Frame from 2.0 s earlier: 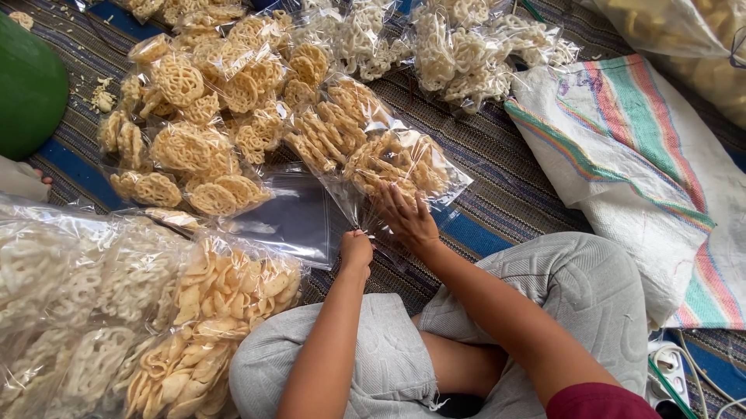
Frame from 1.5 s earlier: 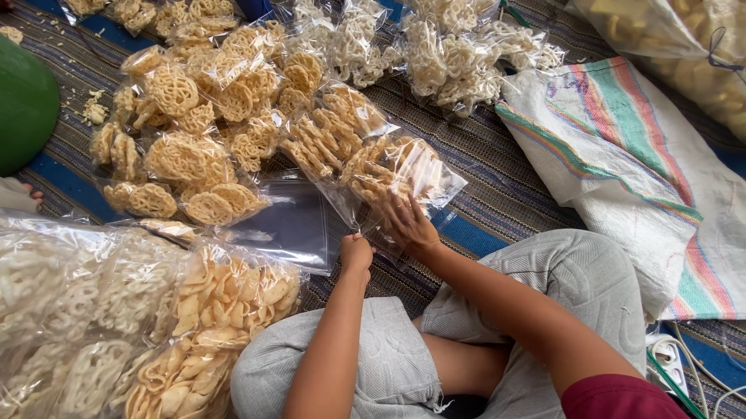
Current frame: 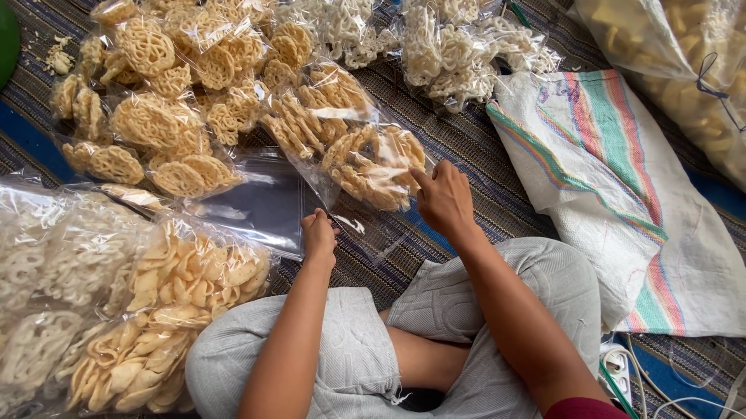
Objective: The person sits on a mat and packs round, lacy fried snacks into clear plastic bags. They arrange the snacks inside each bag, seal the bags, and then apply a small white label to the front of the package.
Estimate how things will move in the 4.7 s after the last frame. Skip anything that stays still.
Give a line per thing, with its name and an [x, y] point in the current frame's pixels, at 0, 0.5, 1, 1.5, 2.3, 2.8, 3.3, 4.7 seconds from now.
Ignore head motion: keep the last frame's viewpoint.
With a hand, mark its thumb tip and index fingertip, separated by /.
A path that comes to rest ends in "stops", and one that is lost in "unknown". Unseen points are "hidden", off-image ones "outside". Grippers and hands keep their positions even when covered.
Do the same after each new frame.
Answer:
large clear bag of snack packets: [347, 140] [351, 144] [341, 145] [311, 129] stops
small packet of round lacy snacks: [156, 122] [156, 122] [156, 122] [156, 122] [156, 122] [156, 122] [138, 116] [335, 239]
left hand: [316, 210]/[321, 217] [317, 207]/[321, 214] [311, 203]/[313, 209] [245, 171]/[239, 167] [160, 148]/[185, 144] [172, 126]/[195, 118] [167, 133]/[107, 158] [318, 210]/[309, 188]
right hand: [424, 188]/[414, 174] [402, 207]/[382, 183] [378, 323]/[364, 341] [364, 368]/[359, 385] [372, 381]/[362, 394] [366, 370]/[362, 383] [371, 368]/[367, 383] [382, 184]/[373, 171]

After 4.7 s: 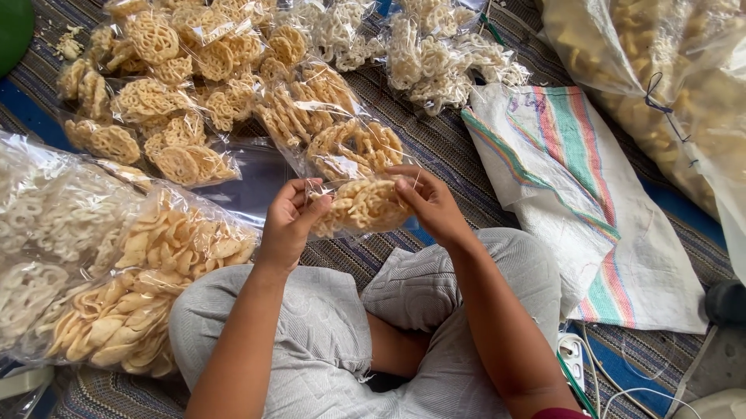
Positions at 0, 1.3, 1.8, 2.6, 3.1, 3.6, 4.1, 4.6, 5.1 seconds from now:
small packet of round lacy snacks: [362, 206] [354, 187] [349, 190] [352, 189] [344, 174] [358, 206] [353, 193] [347, 188] [332, 178]
left hand: [331, 200]/[323, 181] [308, 181]/[308, 185] [313, 180]/[319, 187] [343, 201]/[345, 200] [298, 186]/[305, 189] [359, 208]/[360, 209] [327, 196]/[331, 199] [307, 185]/[313, 192] [266, 180]/[276, 182]
right hand: [392, 180]/[383, 168] [404, 171]/[398, 171] [390, 184]/[388, 184] [370, 198]/[371, 196] [397, 182]/[403, 184] [364, 213]/[363, 207] [383, 199]/[384, 198] [387, 193]/[390, 193] [399, 191]/[389, 183]

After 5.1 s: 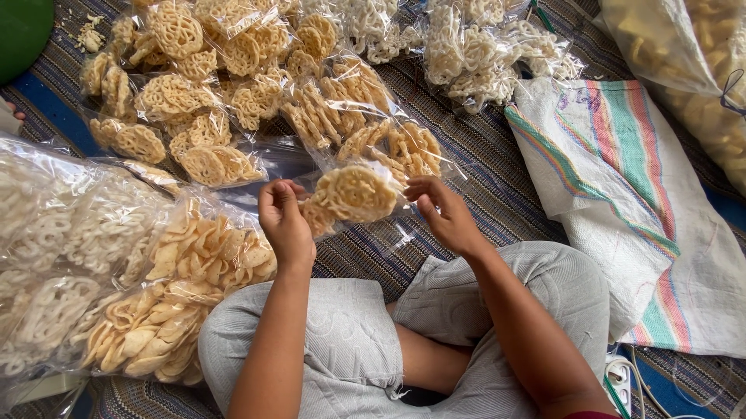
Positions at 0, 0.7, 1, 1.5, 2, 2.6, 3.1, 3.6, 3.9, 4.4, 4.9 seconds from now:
small packet of round lacy snacks: [350, 197] [389, 214] [380, 222] [383, 225] [382, 231] [359, 235] [352, 186] [375, 172] [374, 186] [379, 203] [402, 187]
left hand: [280, 184]/[290, 186] [329, 185]/[318, 171] [354, 192]/[359, 189] [352, 191]/[357, 191] [376, 210]/[378, 210] [332, 193]/[336, 197] [283, 188]/[289, 190] [326, 186]/[332, 187] [327, 175]/[334, 171] [341, 183]/[352, 181] [353, 177]/[335, 157]
right hand: [419, 196]/[408, 186] [419, 192]/[417, 194] [404, 201]/[405, 190] [416, 191]/[404, 189] [389, 214]/[387, 211] [400, 200]/[399, 204] [416, 194]/[407, 178] [417, 190]/[416, 180] [407, 198]/[408, 182] [424, 178]/[416, 169] [431, 184]/[433, 166]

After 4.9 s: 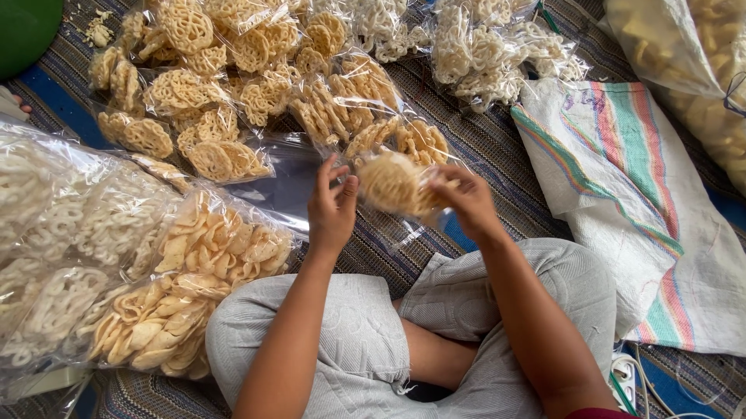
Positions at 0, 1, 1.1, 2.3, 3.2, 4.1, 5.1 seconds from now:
large clear bag of snack packets: [369, 123] [374, 133] [374, 132] [370, 138] [379, 143] [382, 138] [381, 134]
small packet of round lacy snacks: [401, 186] [447, 235] [439, 229] [396, 197] [392, 193] hidden hidden
left hand: [353, 175]/[336, 156] [400, 227]/[401, 219] [398, 225]/[400, 213] [384, 215]/[385, 208] [352, 210]/[359, 213] stops
right hand: [430, 183]/[432, 166] [458, 246]/[460, 230] [452, 243]/[452, 226] [399, 226]/[396, 206] [394, 226]/[384, 216] [390, 215]/[367, 202] [379, 220]/[372, 196]

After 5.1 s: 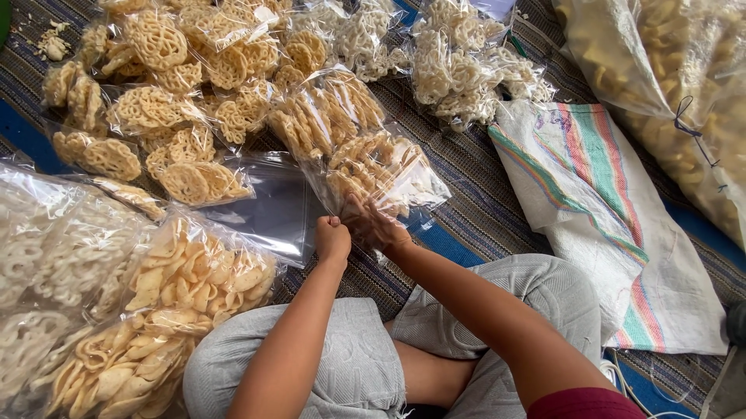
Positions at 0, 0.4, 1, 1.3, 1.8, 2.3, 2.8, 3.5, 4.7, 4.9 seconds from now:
large clear bag of snack packets: [356, 145] [352, 145] [341, 149] [345, 148] [350, 150] [356, 155] stops
small packet of round lacy snacks: [219, 27] [219, 27] [219, 27] [219, 27] [219, 27] [219, 27] [219, 27] [209, 50] [388, 260] [387, 248]
left hand: [331, 220]/[338, 224] [335, 217]/[342, 220] [341, 201]/[348, 206] [342, 203]/[348, 209] [340, 210]/[348, 214] [340, 222]/[347, 226] [340, 220]/[339, 221] [203, 63]/[214, 84] [328, 236]/[340, 222] [358, 238]/[345, 209]
right hand: [356, 232]/[348, 208] [369, 212]/[357, 194] [382, 230]/[366, 220] [366, 238]/[366, 211] [371, 222]/[359, 204] [387, 243]/[372, 230] [404, 283]/[381, 261] [391, 361]/[393, 363] [408, 246]/[419, 245] [401, 236]/[406, 220]

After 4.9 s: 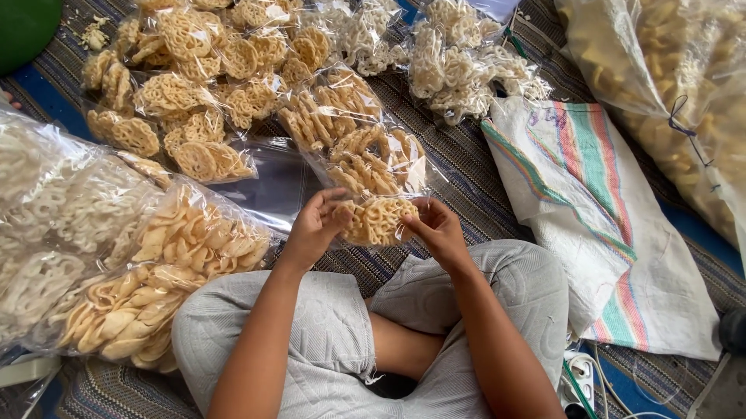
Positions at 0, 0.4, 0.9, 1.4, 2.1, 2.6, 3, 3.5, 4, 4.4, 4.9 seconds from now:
small packet of round lacy snacks: [377, 221] [375, 229] [373, 223] [368, 222] [372, 223] [371, 221] [380, 232] [374, 238] [347, 219] [377, 250] [358, 238]
left hand: [354, 215]/[345, 190] [363, 226]/[349, 201] [365, 232]/[352, 198] [333, 196]/[315, 191] [332, 195]/[332, 197] [331, 196]/[331, 198] [371, 218]/[371, 222] [357, 213]/[357, 221] [288, 190]/[291, 195] [369, 219]/[367, 222] [324, 203]/[327, 209]
right hand: [398, 219]/[404, 205] [386, 240]/[392, 213] [386, 238]/[390, 209] [420, 203]/[415, 195] [417, 204]/[416, 202] [417, 201]/[416, 203] [388, 227]/[388, 217] [386, 227]/[388, 226] [415, 219]/[414, 221] [390, 233]/[387, 226] [396, 229]/[398, 231]

